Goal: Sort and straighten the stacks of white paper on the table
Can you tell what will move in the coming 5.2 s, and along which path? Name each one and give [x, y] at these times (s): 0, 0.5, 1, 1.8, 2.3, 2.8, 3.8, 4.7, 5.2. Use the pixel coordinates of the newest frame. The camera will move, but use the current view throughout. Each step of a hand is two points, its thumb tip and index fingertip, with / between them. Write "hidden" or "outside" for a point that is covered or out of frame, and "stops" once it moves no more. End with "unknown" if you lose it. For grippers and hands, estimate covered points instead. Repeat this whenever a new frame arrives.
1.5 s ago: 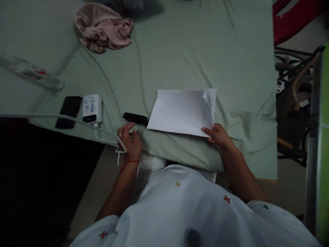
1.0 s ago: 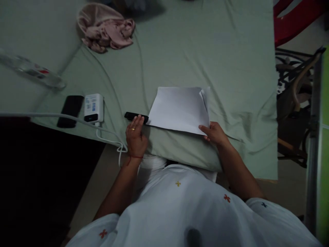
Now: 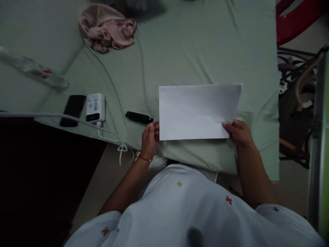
stack of white paper sheets: [197, 113] [191, 121] [191, 116] [197, 111] stops
left hand: [151, 124]/[159, 124] [170, 128]/[164, 138] [167, 129]/[166, 128] [167, 128]/[167, 122] [167, 128]/[165, 121] [168, 129]/[167, 121] [168, 129]/[164, 124] [171, 129]/[173, 128] [178, 134]/[181, 132]
right hand: [222, 124]/[222, 123] [219, 119]/[217, 121] [221, 119]/[220, 120] stops

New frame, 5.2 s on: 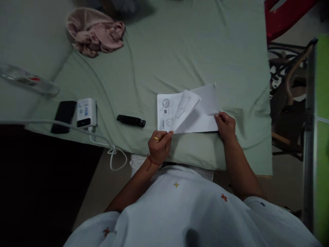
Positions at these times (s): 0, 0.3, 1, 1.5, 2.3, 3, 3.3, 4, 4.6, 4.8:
left hand: [170, 135]/[173, 133] [166, 132]/[169, 130] [161, 132]/[160, 125] [165, 134]/[168, 125] [165, 133]/[160, 122] [174, 137]/[176, 130] [157, 132]/[151, 123] unknown
right hand: [215, 115]/[213, 116] [215, 116]/[213, 116] [215, 116]/[213, 115] [215, 116]/[213, 116] [215, 115]/[213, 116] [215, 116]/[213, 116] [216, 115]/[214, 116] [222, 114]/[221, 114] stops

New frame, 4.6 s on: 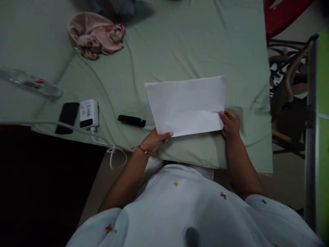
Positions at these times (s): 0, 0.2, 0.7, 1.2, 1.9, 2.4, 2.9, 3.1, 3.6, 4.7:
stack of white paper sheets: [188, 107] [189, 107] [195, 112] [192, 112] [175, 112] [173, 113] [184, 119] [185, 122] [187, 110] [187, 100]
left hand: [175, 133]/[168, 133] [175, 136]/[166, 136] [174, 135]/[169, 138] [164, 129]/[162, 133] [143, 128]/[138, 127] [141, 128]/[140, 128] [143, 125]/[148, 127] [151, 128]/[157, 132] [159, 125]/[158, 128] [157, 124]/[155, 129]
right hand: [219, 112]/[219, 113] [219, 113]/[219, 113] [214, 119]/[214, 120] [211, 124]/[213, 123] [191, 125]/[199, 130] [189, 125]/[196, 129] [206, 131]/[211, 134] [206, 133]/[210, 136] [207, 121]/[209, 119] [211, 112]/[213, 110]

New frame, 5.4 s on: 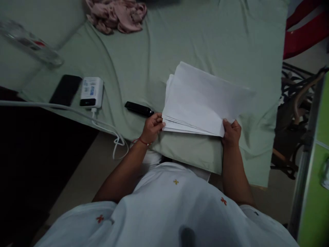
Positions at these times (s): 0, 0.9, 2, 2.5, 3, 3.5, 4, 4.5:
stack of white paper sheets: [203, 102] [205, 108] [205, 119] [201, 118] [206, 119] [205, 115] [205, 116] [202, 114]
left hand: [168, 123]/[164, 118] [167, 124]/[164, 112] [172, 126]/[170, 117] [174, 121]/[173, 115] [174, 120]/[175, 118] [173, 121]/[175, 130] [175, 131]/[175, 128] [176, 119]/[176, 118]

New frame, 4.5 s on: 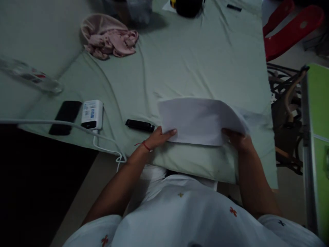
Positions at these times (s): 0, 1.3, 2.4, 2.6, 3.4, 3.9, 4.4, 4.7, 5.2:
stack of white paper sheets: [200, 123] [192, 124] [183, 118] [197, 114] [196, 120] [198, 115] [198, 115] stops
left hand: [177, 131]/[176, 129] [148, 139]/[146, 138] [144, 142]/[146, 126] [147, 143]/[144, 131] [171, 135]/[170, 134] [172, 137]/[166, 140] [169, 134]/[167, 138] [172, 136]/[168, 139] [171, 137]/[167, 143]
right hand: [222, 131]/[227, 125] [208, 142]/[212, 146] [200, 130]/[200, 133] [215, 126]/[215, 129] [222, 126]/[220, 128] [224, 124]/[222, 126] stops

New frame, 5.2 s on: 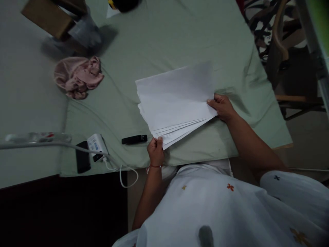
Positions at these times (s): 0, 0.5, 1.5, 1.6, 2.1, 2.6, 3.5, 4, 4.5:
stack of white paper sheets: [177, 103] [178, 102] [177, 101] [177, 100] [177, 93] [175, 100] [179, 111] [181, 110] [181, 107]
left hand: [160, 137]/[162, 143] [160, 138]/[161, 142] [160, 136]/[153, 136] [160, 136]/[152, 136] [155, 128]/[143, 124] [157, 131]/[151, 124] [162, 129]/[154, 121] [164, 130]/[157, 123] [167, 128]/[168, 131]
right hand: [206, 101]/[207, 102] [206, 101]/[206, 101] [209, 105]/[207, 103] [209, 105]/[207, 102] [212, 106]/[210, 103] [209, 108]/[206, 104] [205, 114]/[206, 108] [202, 114]/[203, 106] [205, 106]/[207, 107]

